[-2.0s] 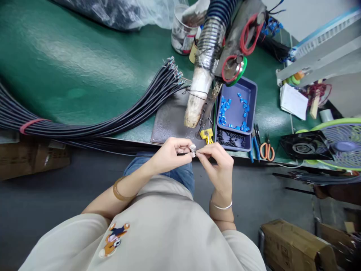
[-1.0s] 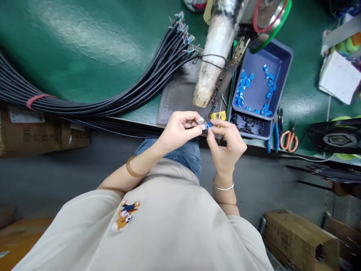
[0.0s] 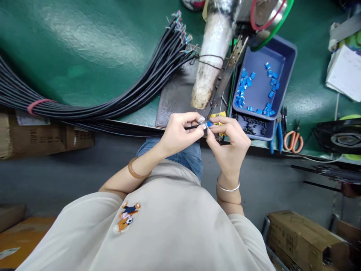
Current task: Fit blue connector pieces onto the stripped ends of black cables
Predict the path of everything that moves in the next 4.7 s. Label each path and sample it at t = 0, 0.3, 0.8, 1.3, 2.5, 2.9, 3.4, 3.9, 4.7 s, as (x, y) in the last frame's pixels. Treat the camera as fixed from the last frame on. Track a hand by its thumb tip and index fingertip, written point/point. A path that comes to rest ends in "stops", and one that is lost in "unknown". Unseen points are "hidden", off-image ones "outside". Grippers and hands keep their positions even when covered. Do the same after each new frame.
black cable with stripped end: (193, 127) (193, 126) (192, 124) (193, 126) (191, 127) (193, 126) (192, 125) (191, 126) (200, 146)
blue connector piece: (209, 124) (209, 123) (210, 121) (209, 123) (209, 125) (210, 123) (209, 123) (209, 124) (218, 155)
left hand: (203, 128)/(202, 130) (201, 126)/(201, 130) (203, 124)/(202, 127) (203, 126)/(200, 130) (203, 127)/(203, 131) (204, 124)/(202, 129) (203, 126)/(202, 130) (203, 126)/(201, 130) (207, 149)/(205, 154)
right hand: (211, 130)/(210, 134) (210, 130)/(209, 134) (213, 128)/(210, 132) (212, 130)/(210, 135) (241, 139)/(250, 129) (212, 132)/(211, 133) (211, 131)/(212, 135) (210, 132)/(210, 136) (225, 145)/(229, 148)

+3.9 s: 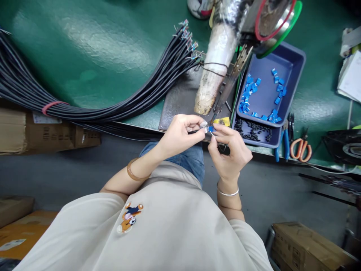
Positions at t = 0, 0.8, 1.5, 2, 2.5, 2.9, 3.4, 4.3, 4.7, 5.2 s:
black cable with stripped end: (194, 131) (201, 152) (196, 148) (194, 148) (190, 144) (191, 144) (189, 137) (192, 129) stops
blue connector piece: (212, 129) (220, 162) (215, 150) (214, 149) (213, 147) (212, 145) (209, 136) (213, 126) stops
left hand: (205, 131)/(203, 135) (208, 154)/(207, 159) (208, 154)/(203, 154) (206, 153)/(204, 154) (206, 146)/(203, 146) (202, 145)/(200, 147) (200, 137)/(197, 135) (202, 129)/(200, 128) stops
right hand: (212, 138)/(212, 142) (227, 151)/(231, 155) (230, 147)/(229, 144) (213, 149)/(209, 147) (208, 148)/(209, 148) (213, 143)/(212, 151) (224, 143)/(227, 139) (215, 135)/(218, 139) (213, 137)/(216, 141) (213, 137)/(215, 139)

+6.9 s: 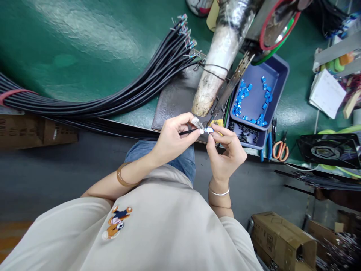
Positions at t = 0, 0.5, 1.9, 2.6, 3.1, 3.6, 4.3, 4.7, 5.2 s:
black cable with stripped end: (188, 132) (188, 131) (189, 132) (189, 132) (182, 151) hidden hidden hidden hidden
blue connector piece: (210, 130) (210, 129) (208, 132) (209, 132) (196, 159) hidden hidden hidden hidden
black cable with stripped end: hidden hidden hidden hidden hidden (170, 103) (202, 159) (178, 132) (186, 138)
thin metal pick: hidden hidden hidden hidden (223, 149) (268, 167) (251, 90) stops
left hand: (203, 132)/(200, 130) (199, 132)/(199, 130) (203, 131)/(200, 138) (203, 132)/(202, 137) (193, 154)/(193, 154) (170, 108)/(173, 103) (198, 159)/(202, 157) (193, 136)/(188, 133) (201, 143)/(196, 137)
right hand: (209, 138)/(211, 139) (209, 136)/(211, 137) (207, 139)/(207, 140) (207, 139)/(208, 141) (233, 143)/(236, 146) (276, 201)/(257, 184) (246, 129)/(244, 130) (247, 132)/(246, 133) (247, 131)/(247, 131)

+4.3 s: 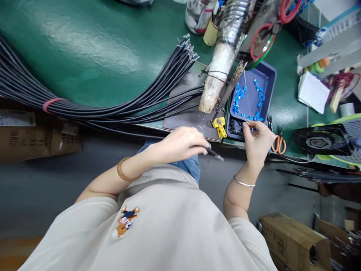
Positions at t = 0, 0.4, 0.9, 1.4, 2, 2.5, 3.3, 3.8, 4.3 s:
black cable with stripped end: (210, 151) (187, 128) (195, 133) (200, 136) (198, 136) (196, 137) (199, 142) (194, 134) (195, 134)
thin metal pick: (246, 90) (248, 92) (247, 91) (221, 118) (218, 122) (223, 117) (223, 118) hidden hidden
small black plastic piece: hidden hidden (246, 127) (212, 136) (209, 136) (211, 136) (213, 141) hidden hidden
left hand: (206, 150)/(209, 150) (201, 130)/(196, 129) (209, 136)/(203, 132) (217, 136)/(205, 144) (213, 135)/(203, 140) (209, 137)/(205, 140) (212, 142)/(209, 145) (207, 136)/(206, 138) (209, 136)/(205, 139)
right hand: (245, 124)/(244, 126) (246, 127)/(245, 128) (246, 126)/(246, 126) (215, 136)/(213, 134) (212, 136)/(209, 136) (215, 136)/(211, 137) (215, 141)/(214, 144) (221, 135)/(221, 130) (218, 140)/(216, 135)

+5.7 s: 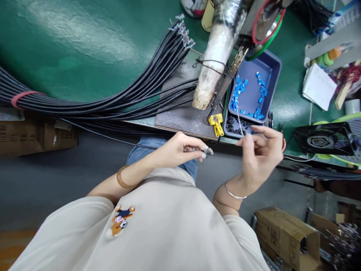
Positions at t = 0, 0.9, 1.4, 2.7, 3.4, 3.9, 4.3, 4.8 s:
black cable with stripped end: (196, 150) (179, 129) (189, 132) (190, 128) (191, 126) (192, 122) stops
blue connector piece: hidden hidden (217, 131) (212, 128) (207, 126) (207, 121) stops
thin metal pick: (239, 122) (259, 88) hidden hidden hidden hidden hidden hidden
left hand: (206, 156)/(209, 155) (195, 133)/(192, 129) (203, 135)/(201, 135) (206, 132)/(200, 134) (204, 130)/(201, 132) (204, 126)/(201, 128) stops
right hand: (247, 135)/(250, 129) (263, 101)/(267, 107) (216, 134)/(218, 134) (214, 136)/(216, 136) (209, 136)/(210, 137) (210, 132)/(211, 135) stops

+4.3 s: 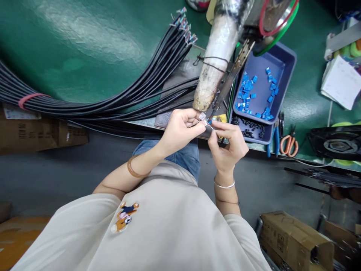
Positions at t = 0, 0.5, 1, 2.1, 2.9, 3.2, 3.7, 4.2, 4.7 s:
black cable with stripped end: (193, 123) (193, 123) (193, 122) (193, 122) (193, 125) (194, 128) (194, 127) (195, 138) (190, 138)
blue connector piece: (210, 122) (208, 124) (208, 124) (209, 124) (211, 124) (211, 125) (211, 124) (214, 139) (216, 145)
left hand: (206, 126)/(203, 129) (205, 126)/(203, 129) (203, 127)/(202, 130) (203, 127)/(200, 130) (204, 127)/(201, 131) (203, 127)/(199, 133) (204, 126)/(202, 130) (206, 140)/(206, 144) (204, 146)/(202, 149)
right hand: (212, 133)/(213, 135) (211, 133)/(212, 137) (210, 134)/(212, 139) (211, 133)/(212, 137) (211, 133)/(211, 136) (212, 134)/(213, 138) (212, 131)/(211, 133) (223, 132)/(225, 134) (220, 140)/(222, 144)

